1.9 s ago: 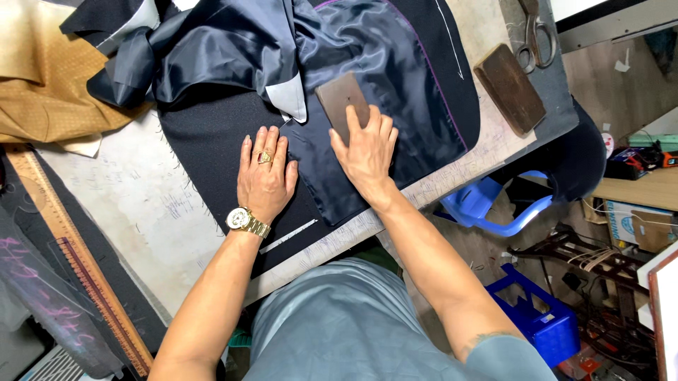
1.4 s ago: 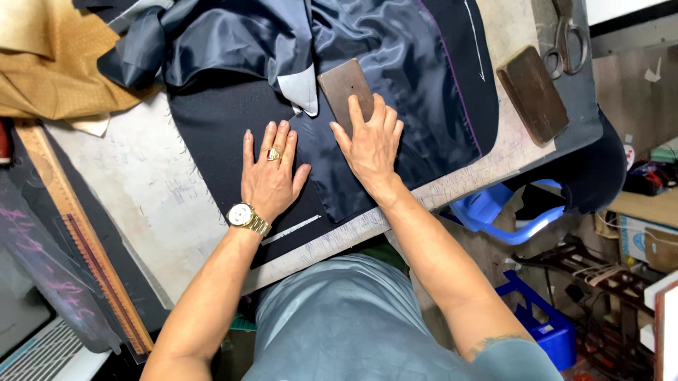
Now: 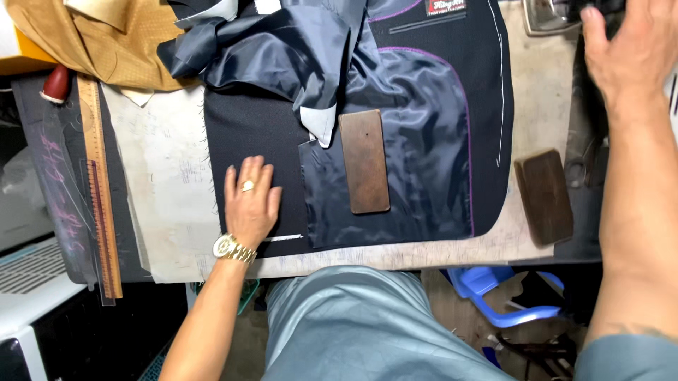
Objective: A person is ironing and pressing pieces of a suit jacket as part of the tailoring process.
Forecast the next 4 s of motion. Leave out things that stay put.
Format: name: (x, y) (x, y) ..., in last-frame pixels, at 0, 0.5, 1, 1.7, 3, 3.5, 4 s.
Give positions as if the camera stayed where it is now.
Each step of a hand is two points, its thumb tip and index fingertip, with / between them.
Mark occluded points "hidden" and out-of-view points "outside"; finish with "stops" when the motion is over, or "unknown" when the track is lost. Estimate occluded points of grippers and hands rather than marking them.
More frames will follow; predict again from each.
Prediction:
steam iron with teal hose: (559, 15) outside (458, 223) (247, 225) (287, 198) (277, 198) (261, 201)
left hand: (282, 188)/(274, 167) (312, 180)/(309, 157) (268, 209)/(277, 210) (242, 233)/(239, 193) (294, 196)/(307, 158) (286, 194)/(294, 153) (269, 199)/(272, 156)

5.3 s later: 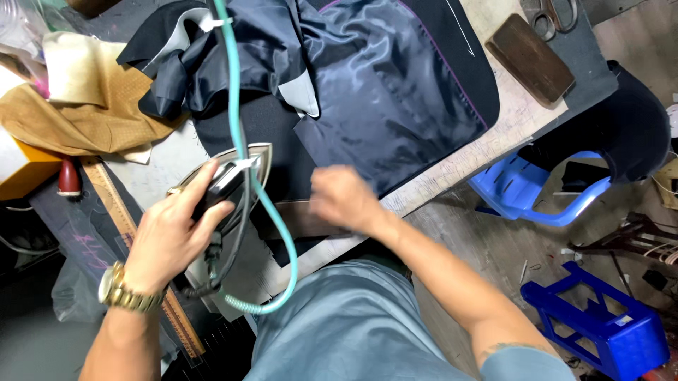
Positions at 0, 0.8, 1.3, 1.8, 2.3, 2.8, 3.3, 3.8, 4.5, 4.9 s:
steam iron with teal hose: (220, 201) (278, 159) (281, 162) (219, 172) (386, 34) outside outside outside hidden hidden
smooth brown rectangular pressing block: (302, 219) (304, 221) (304, 221) (304, 221) (304, 221) (301, 214) (297, 206) (279, 188) (214, 202) (208, 216)
left hand: (227, 208)/(213, 159) (295, 147)/(299, 113) (297, 145)/(300, 112) (226, 166)/(214, 118) outside outside (346, 182)/(331, 161) (298, 200)/(284, 170) (241, 210)/(212, 194) (314, 217)/(309, 209)
right hand: (312, 205)/(320, 195) (330, 161)/(331, 101) (330, 161)/(334, 101) (332, 164)/(336, 108) (488, 55)/(498, 33) outside outside (444, 64)/(446, 56) (412, 149)/(419, 133) (481, 103)/(491, 91)

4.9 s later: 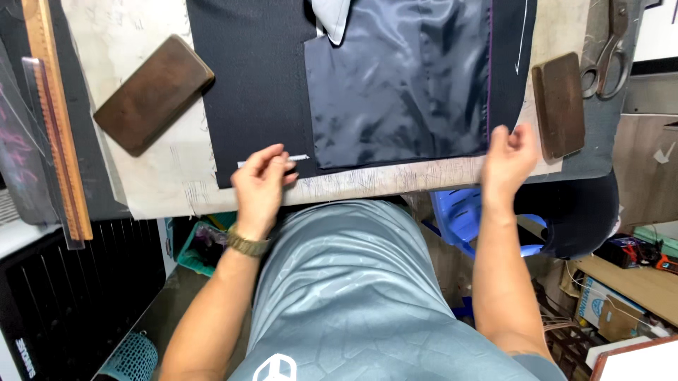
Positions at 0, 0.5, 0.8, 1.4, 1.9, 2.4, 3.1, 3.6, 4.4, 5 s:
left hand: (282, 157)/(281, 146) (319, 160)/(307, 149) (317, 164)/(309, 151) (325, 99)/(324, 64) (340, 120)/(343, 92) (356, 135)/(365, 115) (351, 132)/(360, 120) (422, 52)/(435, 24) outside (467, 68)/(487, 40)
right hand: (498, 128)/(514, 121) (503, 130)/(524, 128) (502, 134)/(522, 131) (507, 131)/(523, 126) (458, 132)/(465, 123) (395, 143)/(404, 131) (423, 142)/(432, 132) (442, 148)/(452, 138) (471, 143)/(478, 135) (495, 141)/(512, 137)

